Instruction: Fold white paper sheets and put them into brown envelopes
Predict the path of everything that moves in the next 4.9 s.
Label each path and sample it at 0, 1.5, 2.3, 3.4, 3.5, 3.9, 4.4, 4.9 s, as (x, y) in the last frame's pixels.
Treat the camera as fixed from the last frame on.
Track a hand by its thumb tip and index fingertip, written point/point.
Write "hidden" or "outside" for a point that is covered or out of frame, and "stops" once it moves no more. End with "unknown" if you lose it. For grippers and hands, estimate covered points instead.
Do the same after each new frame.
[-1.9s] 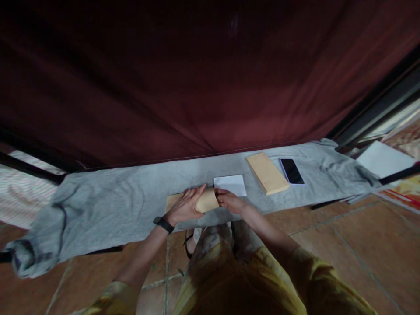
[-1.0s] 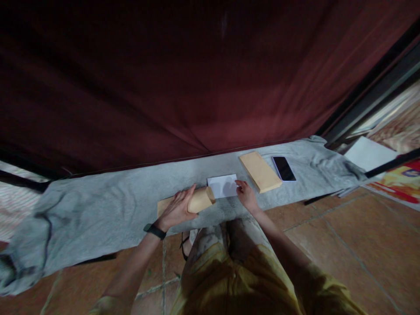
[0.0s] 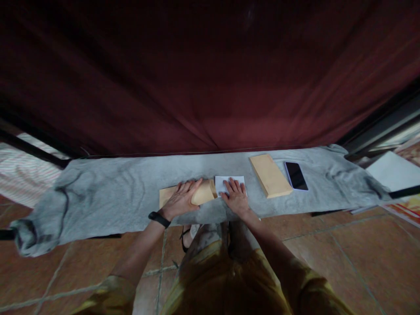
brown envelope: (188, 194) (184, 193) (185, 196) (188, 196) (190, 195) (194, 198) (195, 198) (201, 200)
folded white paper sheet: (230, 186) (230, 186) (229, 186) (239, 186) (239, 188) (237, 197) (233, 196) (229, 200)
left hand: (198, 206)/(201, 180) (192, 205)/(197, 180) (192, 208)/(197, 180) (195, 208)/(200, 179) (197, 209)/(202, 180) (201, 211)/(208, 182) (201, 211)/(209, 184) (207, 214)/(216, 187)
right hand: (222, 194)/(224, 182) (217, 192)/(216, 179) (242, 189)/(247, 186) (251, 192)/(250, 190) (252, 192)/(251, 191) (253, 195)/(247, 193) (247, 197)/(242, 196) (239, 204)/(236, 206)

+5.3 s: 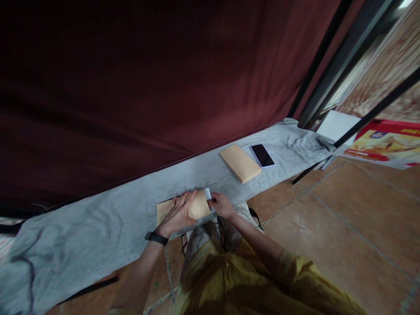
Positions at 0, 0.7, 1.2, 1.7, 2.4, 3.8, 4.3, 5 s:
brown envelope: (184, 208) (186, 207) (186, 201) (186, 201) (187, 201) (204, 180) stops
left hand: (194, 221)/(195, 192) (195, 219)/(197, 191) (199, 213)/(203, 196) (203, 216)/(206, 203) (206, 219)/(208, 204) (209, 208)/(212, 195) (208, 206)/(212, 200) (208, 209)/(213, 199)
right hand: (211, 202)/(208, 204) (209, 200)/(208, 201) (212, 200)/(210, 198) (212, 199)/(211, 197) (215, 196)/(213, 196) unknown

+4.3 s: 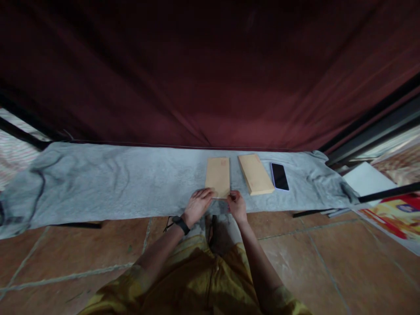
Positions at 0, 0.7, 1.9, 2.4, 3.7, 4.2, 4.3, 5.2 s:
left hand: (211, 201)/(217, 197) (210, 204)/(217, 197) (211, 200)/(217, 194) (212, 200)/(216, 194) (211, 197)/(216, 193) (208, 197)/(210, 199) (208, 197)/(209, 199) (207, 195)/(209, 192)
right hand: (229, 196)/(230, 194) (226, 199)/(222, 194) (212, 173)/(210, 166) (216, 182)/(212, 174) (225, 198)/(224, 198) stops

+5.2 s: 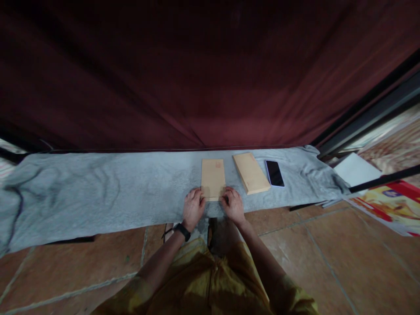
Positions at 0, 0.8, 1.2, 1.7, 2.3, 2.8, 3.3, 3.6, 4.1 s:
left hand: (203, 199)/(205, 195) (219, 216)/(220, 202) (216, 216)/(218, 202) (213, 217)/(214, 201) (215, 216)/(213, 201) (211, 216)/(213, 201) (210, 217)/(210, 201) (211, 218)/(209, 201) (214, 217)/(216, 200)
right hand: (223, 199)/(223, 198) (223, 202)/(220, 197) (220, 211)/(215, 199) (218, 212)/(215, 200) (225, 213)/(222, 201) (218, 215)/(215, 201) stops

